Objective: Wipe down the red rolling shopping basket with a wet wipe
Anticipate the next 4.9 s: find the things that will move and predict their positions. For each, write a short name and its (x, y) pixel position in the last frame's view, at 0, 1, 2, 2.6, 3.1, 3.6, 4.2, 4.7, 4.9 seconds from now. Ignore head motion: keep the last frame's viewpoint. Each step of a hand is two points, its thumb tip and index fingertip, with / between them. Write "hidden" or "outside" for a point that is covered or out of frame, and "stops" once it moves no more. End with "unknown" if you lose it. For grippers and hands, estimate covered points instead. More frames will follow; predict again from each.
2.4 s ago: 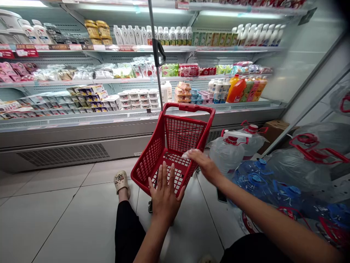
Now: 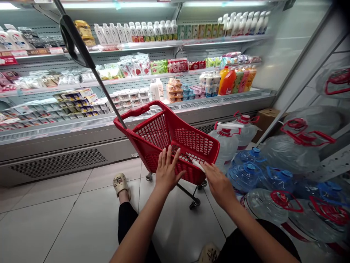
red rolling shopping basket: (172, 145) (182, 147) (182, 144) (179, 144) (175, 143) (175, 141) (180, 143) (177, 146) (175, 145)
white wet wipe: (198, 165) hidden (173, 149) (182, 149) (201, 155) (189, 153) (215, 156) (186, 179) (202, 165)
left hand: (184, 170)/(179, 149) (160, 157)/(164, 138) (163, 159)/(169, 142) (165, 160)/(167, 144) (158, 155)/(160, 137) (184, 156)/(178, 143) (173, 154)/(167, 144) (175, 162)/(171, 148) (173, 163)/(172, 148)
right hand: (210, 174)/(201, 160) (164, 157)/(159, 144) (186, 161)/(177, 150) (192, 162)/(185, 150) (215, 168)/(204, 157) (201, 171)/(190, 158) (232, 166)/(217, 158) (205, 187)/(191, 180) (221, 170)/(206, 165)

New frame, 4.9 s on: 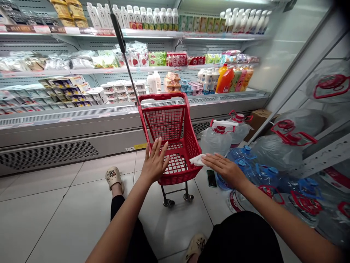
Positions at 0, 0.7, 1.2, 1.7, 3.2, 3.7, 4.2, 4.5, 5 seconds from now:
red rolling shopping basket: (171, 140) (172, 138) (170, 141) (165, 144) (164, 138) (165, 139) (164, 138) (163, 138) (155, 140)
white wet wipe: (197, 160) (182, 171) (188, 155) (163, 176) (173, 144) (188, 131) (203, 116) (195, 129) (181, 128)
left hand: (168, 158)/(168, 143) (182, 165)/(178, 147) (178, 176)/(179, 157) (153, 165)/(148, 148) (171, 171)/(165, 151) (170, 171)/(164, 152) (169, 171)/(162, 152) (182, 177)/(175, 152) (181, 173)/(172, 148)
right hand: (215, 166)/(200, 161) (193, 176)/(182, 161) (201, 156)/(190, 155) (179, 183)/(166, 179) (188, 147)/(175, 142) (200, 141)/(190, 131) (214, 129)/(205, 119) (195, 142)/(195, 130) (173, 182)/(162, 179)

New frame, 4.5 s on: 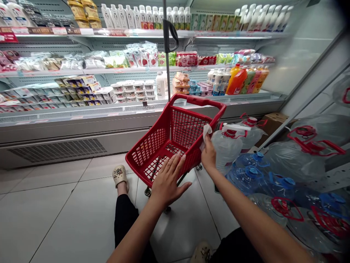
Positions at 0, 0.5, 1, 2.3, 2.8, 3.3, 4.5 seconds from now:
red rolling shopping basket: (173, 141) (164, 142) (155, 145) (176, 138) (188, 133) (188, 134) (193, 141)
white wet wipe: (206, 132) (191, 130) (176, 128) (176, 168) (205, 156) (219, 161) (169, 142)
left hand: (191, 183)/(185, 157) (190, 179)/(182, 151) (162, 186)/(155, 158) (177, 173)/(172, 152) (190, 170)/(193, 147) (206, 172)/(211, 150) (160, 153)/(165, 134)
right hand: (205, 146)/(206, 133) (181, 188)/(170, 183) (186, 137)/(176, 128) (183, 182)/(172, 169) (217, 173)/(209, 156) (235, 180)/(227, 163) (176, 157)/(170, 141)

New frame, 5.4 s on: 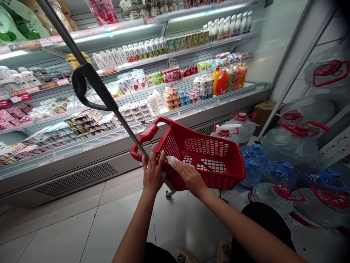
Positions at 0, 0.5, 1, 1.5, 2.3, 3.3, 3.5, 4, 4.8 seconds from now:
red rolling shopping basket: (190, 154) (190, 153) (184, 153) (183, 153) (176, 154) (172, 151) (170, 154) stops
white wet wipe: (172, 161) (176, 159) (220, 173) (194, 170) (214, 164) (193, 173) (183, 186) (182, 158) (180, 170)
left hand: (162, 169)/(164, 152) (174, 170)/(173, 154) (168, 172)/(167, 154) (183, 169)/(182, 157) (185, 175)/(185, 160) (177, 177)/(171, 165) (171, 175)/(159, 168) (168, 179)/(159, 168) (179, 187)/(173, 172)
right hand: (183, 173)/(174, 163) (184, 172)/(175, 159) (236, 188)/(223, 175) (210, 183)/(197, 171) (229, 170)/(214, 165) (207, 178)/(195, 173) (200, 188)/(187, 187) (196, 161)/(184, 158) (193, 170)/(181, 167)

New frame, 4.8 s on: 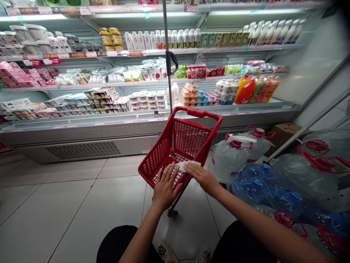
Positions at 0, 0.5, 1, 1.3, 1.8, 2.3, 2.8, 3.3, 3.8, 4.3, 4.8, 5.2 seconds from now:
red rolling shopping basket: (179, 150) (178, 150) (178, 151) (179, 152) (178, 150) (178, 149) (180, 149) (184, 148) (187, 148) (189, 147) (193, 146) (195, 147)
white wet wipe: (184, 167) (203, 134) (194, 149) (202, 139) (191, 154) (177, 176) (182, 170) (190, 156) (183, 179) (195, 173) (182, 179) (195, 180)
left hand: (180, 183)/(178, 167) (176, 182)/(175, 166) (175, 183)/(174, 167) (176, 182)/(173, 166) (178, 181)/(173, 164) (180, 180)/(174, 163) (182, 179)/(175, 164) (174, 183)/(170, 161) (184, 182)/(180, 165) (173, 176)/(174, 161) (181, 179)/(181, 163) (184, 178)/(188, 176)
right hand: (198, 171)/(186, 164) (213, 142)/(204, 135) (208, 153)/(196, 147) (212, 149)/(204, 139) (207, 160)/(195, 155) (187, 181)/(178, 176) (193, 176)/(184, 169) (202, 165)/(192, 157) (191, 191)/(181, 180) (209, 187)/(199, 175) (188, 185)/(182, 173) (200, 186)/(199, 175)

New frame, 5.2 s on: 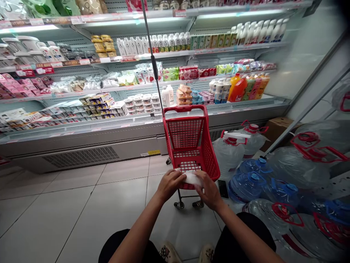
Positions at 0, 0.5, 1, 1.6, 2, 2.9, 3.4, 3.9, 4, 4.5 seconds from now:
red rolling shopping basket: (190, 146) (193, 145) (192, 144) (182, 146) (178, 148) (175, 149) stops
white wet wipe: (191, 178) (190, 177) (197, 177) (183, 160) (178, 158) (189, 170) (191, 171) (187, 165) (188, 167) (194, 173)
left hand: (181, 177)/(185, 175) (180, 183)/(189, 177) (189, 185)/(195, 177) (174, 169)/(182, 158) (165, 167)/(174, 156) (181, 179)/(192, 172) (184, 176)/(194, 172) (180, 175)/(189, 167) (182, 177)/(192, 171) (190, 182)/(201, 181)
right hand: (197, 184)/(195, 173) (197, 181)/(194, 168) (204, 170)/(206, 156) (197, 161)/(202, 148) (192, 168)/(199, 153) (192, 166)/(196, 152) (193, 166)/(196, 152) (192, 166)/(195, 153) (193, 165)/(194, 154) (199, 161)/(192, 165)

